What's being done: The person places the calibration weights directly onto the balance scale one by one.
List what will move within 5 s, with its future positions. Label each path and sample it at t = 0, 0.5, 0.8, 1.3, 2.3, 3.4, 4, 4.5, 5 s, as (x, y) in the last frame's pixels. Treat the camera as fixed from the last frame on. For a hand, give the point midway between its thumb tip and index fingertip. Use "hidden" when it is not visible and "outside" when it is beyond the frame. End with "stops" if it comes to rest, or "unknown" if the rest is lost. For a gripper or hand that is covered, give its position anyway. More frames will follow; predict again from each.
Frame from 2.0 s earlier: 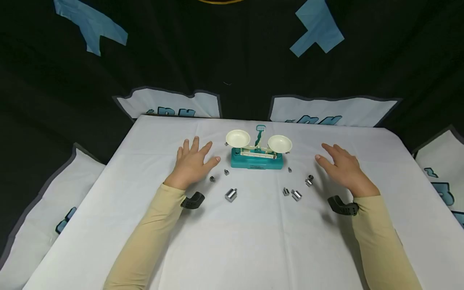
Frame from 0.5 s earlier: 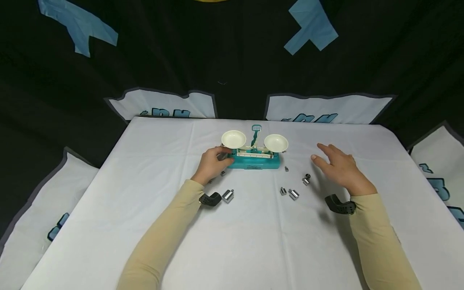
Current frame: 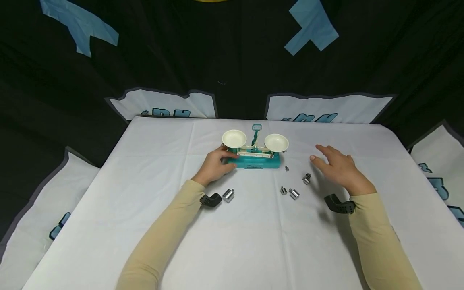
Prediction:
small silver calibration weight: (308, 176) (308, 176) (308, 176) (308, 176) (308, 176) (307, 175) (307, 175) (308, 171) (310, 153)
right hand: (308, 151) (309, 151) (311, 150) (313, 149) (307, 162) (302, 174) (302, 174) (302, 169) (304, 152)

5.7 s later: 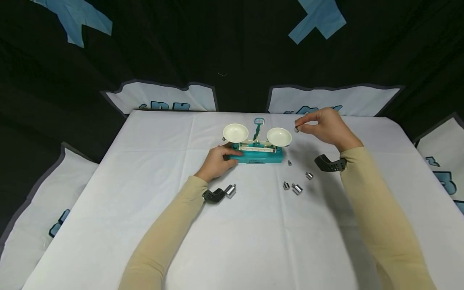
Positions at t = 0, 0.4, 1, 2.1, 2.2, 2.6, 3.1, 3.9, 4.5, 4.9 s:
small silver calibration weight: (297, 130) (284, 129) (277, 133) stops
right hand: (292, 128) (280, 127) (273, 133) (270, 132) (271, 131) (277, 129) (295, 128) (309, 142) (309, 147) (306, 152)

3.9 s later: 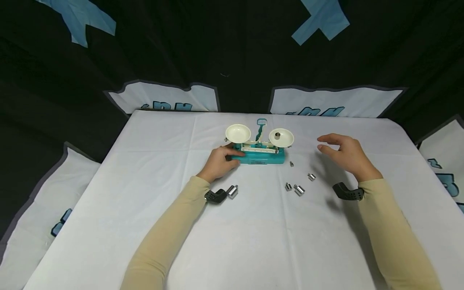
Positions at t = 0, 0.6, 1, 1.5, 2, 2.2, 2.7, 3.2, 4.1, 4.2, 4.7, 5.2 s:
medium silver calibration weight: (312, 176) (312, 176) (312, 176) (312, 176) (312, 176) (311, 177) hidden hidden hidden (310, 171) (307, 169) (306, 166)
right hand: (312, 143) (312, 148) (309, 152) (303, 164) (303, 170) (301, 172) (302, 175) (305, 176) (303, 170) (302, 169) (301, 166) (300, 162)

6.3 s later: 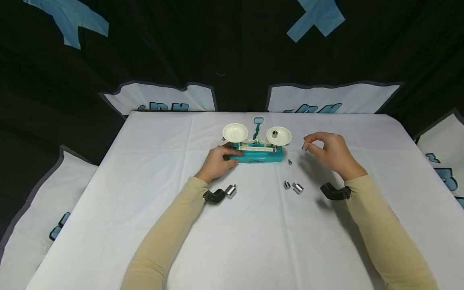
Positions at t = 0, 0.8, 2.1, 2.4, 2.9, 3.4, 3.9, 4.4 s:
medium silver calibration weight: (305, 147) (289, 132) (279, 138) stops
right hand: (299, 144) (283, 130) (273, 136) (273, 136) (273, 136) (276, 133) (295, 134) (296, 151)

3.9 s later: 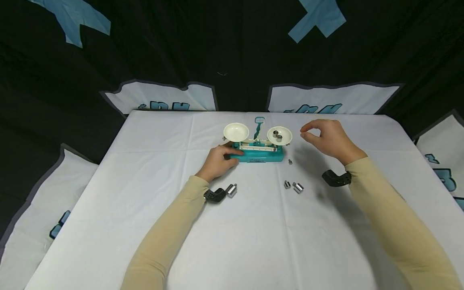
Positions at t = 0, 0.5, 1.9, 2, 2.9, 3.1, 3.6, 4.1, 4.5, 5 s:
large silver calibration weight: (298, 188) (298, 188) (298, 188) (298, 188) hidden hidden hidden (297, 181) (297, 180) (296, 177)
right hand: (296, 134) (297, 151) (287, 184) (288, 185) (289, 189) (290, 188) (291, 184) (291, 178) (290, 176) (290, 173)

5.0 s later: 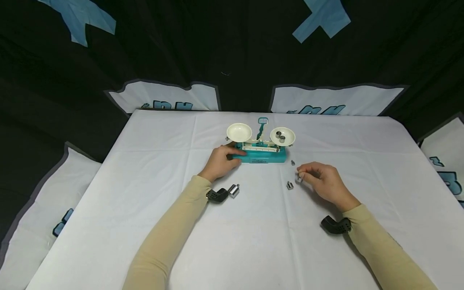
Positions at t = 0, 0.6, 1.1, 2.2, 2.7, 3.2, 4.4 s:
large silver calibration weight: (299, 178) (302, 166) (298, 144) (286, 135) (282, 134) stops
right hand: (293, 173) (295, 161) (292, 139) (280, 130) (276, 131) (277, 130) (278, 127)

